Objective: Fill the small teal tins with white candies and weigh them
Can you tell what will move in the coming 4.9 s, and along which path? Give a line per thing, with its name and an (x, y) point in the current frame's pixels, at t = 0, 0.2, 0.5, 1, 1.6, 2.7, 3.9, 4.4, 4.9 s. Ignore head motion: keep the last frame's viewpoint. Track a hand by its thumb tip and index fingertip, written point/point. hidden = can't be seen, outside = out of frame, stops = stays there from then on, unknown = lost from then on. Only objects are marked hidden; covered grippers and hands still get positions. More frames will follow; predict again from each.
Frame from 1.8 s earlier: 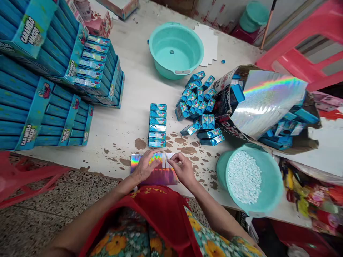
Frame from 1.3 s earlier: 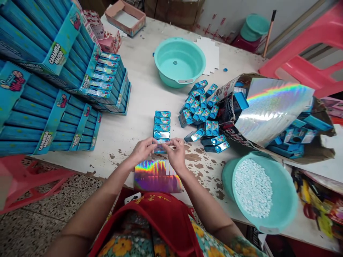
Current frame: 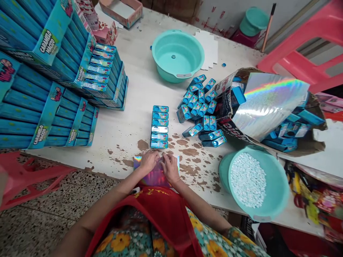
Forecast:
left hand: (158, 156)/(159, 157) (158, 154)/(157, 158) (158, 154)/(159, 157) (155, 136)/(154, 137) (152, 124)/(152, 124) (155, 155)/(155, 158) (153, 156)/(157, 153) (152, 120)/(153, 117) (153, 113)/(152, 113)
right hand: (163, 163)/(162, 154) (163, 167)/(159, 161) (168, 163)/(168, 166) (160, 135)/(161, 136) (165, 120)/(167, 120) (160, 167)/(160, 167) (167, 160)/(169, 163) (160, 118)/(161, 120) (161, 113)/(168, 112)

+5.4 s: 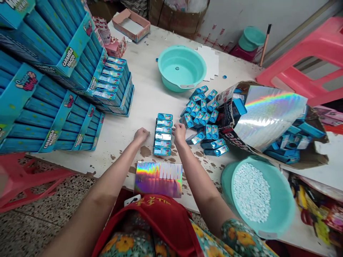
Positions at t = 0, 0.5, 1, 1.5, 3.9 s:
left hand: (153, 133)/(148, 136) (155, 163)/(155, 165) (154, 160)/(154, 163) (159, 138)/(160, 139) unknown

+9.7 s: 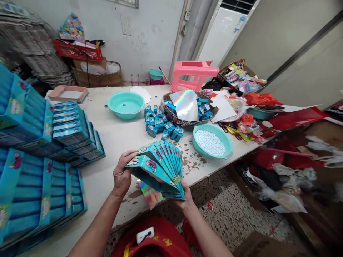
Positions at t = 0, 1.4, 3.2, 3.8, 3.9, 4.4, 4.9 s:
stack of empty teal display trays: (158, 170) (173, 150) (173, 136) (106, 121) (106, 120) stops
teal display tray: hidden (154, 155) (124, 169) stops
left hand: (134, 162)/(137, 155) (142, 139)/(141, 132) unknown
right hand: (179, 182)/(174, 179) (185, 157)/(179, 158) (185, 144)/(177, 143) (184, 132)/(184, 128) (185, 132)/(186, 127) (175, 130)/(178, 125) (175, 131)/(174, 129)

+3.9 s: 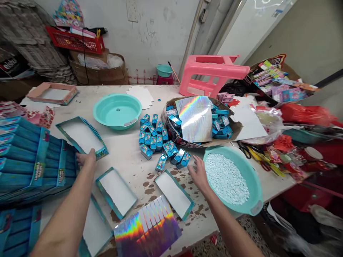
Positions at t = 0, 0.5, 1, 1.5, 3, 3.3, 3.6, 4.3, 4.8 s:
teal display tray: (174, 194) (174, 194) (174, 194) (174, 194) (173, 194) (175, 195) (179, 192) (174, 188) (173, 186)
bunch of small teal tins: (170, 148) (170, 148) (169, 149) (170, 150) (171, 171) stops
pair of small teal tins: (182, 158) (180, 156) (180, 158) (183, 157) (188, 160) (186, 157) (195, 185) (178, 191) (178, 191)
small teal tin: (146, 151) (146, 151) (146, 151) (146, 151) (146, 151) (146, 151) (146, 151) (144, 152) (145, 179)
left hand: (93, 150)/(80, 150) (163, 155)/(161, 150) (177, 150)/(162, 148) (179, 152)/(168, 146) (183, 181)/(181, 159) (193, 162)/(191, 147) (195, 189)/(196, 168) (153, 152)/(140, 144) (149, 180)/(144, 165)
right hand: (190, 165)/(193, 156) (177, 158)/(182, 148) (176, 158)/(175, 154) (180, 158)/(180, 151) (183, 188)/(182, 187) (184, 190)/(182, 186) (189, 200)/(187, 192) (183, 200)/(183, 186) (191, 202)/(189, 193)

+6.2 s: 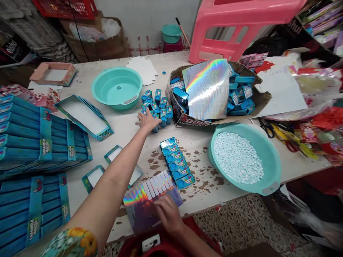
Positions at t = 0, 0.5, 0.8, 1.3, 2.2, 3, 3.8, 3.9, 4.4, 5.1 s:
teal display tray: (123, 165) (132, 165) (138, 166) (136, 164) (136, 164) (136, 164) (132, 164) stops
bunch of small teal tins: (151, 119) (130, 138) (130, 153) (122, 147) stops
bunch of small teal tins: (165, 114) (165, 114) (165, 114) (165, 114) (157, 122) (152, 132) (137, 164) (137, 164) (138, 170) (138, 170)
left hand: (162, 121)/(147, 109) (133, 139)/(125, 119) (134, 160)/(132, 141) (150, 140)/(140, 121) (163, 128)/(156, 112) (157, 142)/(156, 122) (141, 174)/(138, 155) (142, 174)/(139, 156) (148, 119)/(139, 107) (167, 103)/(159, 91)
right hand: (159, 208)/(153, 207) (149, 167)/(146, 166) (152, 166)/(149, 164) (149, 169)/(150, 161) (153, 181)/(150, 179) (157, 117)/(155, 121) (151, 170)/(146, 164) (151, 170)/(146, 164) (153, 184)/(146, 177) (176, 159)/(171, 156)

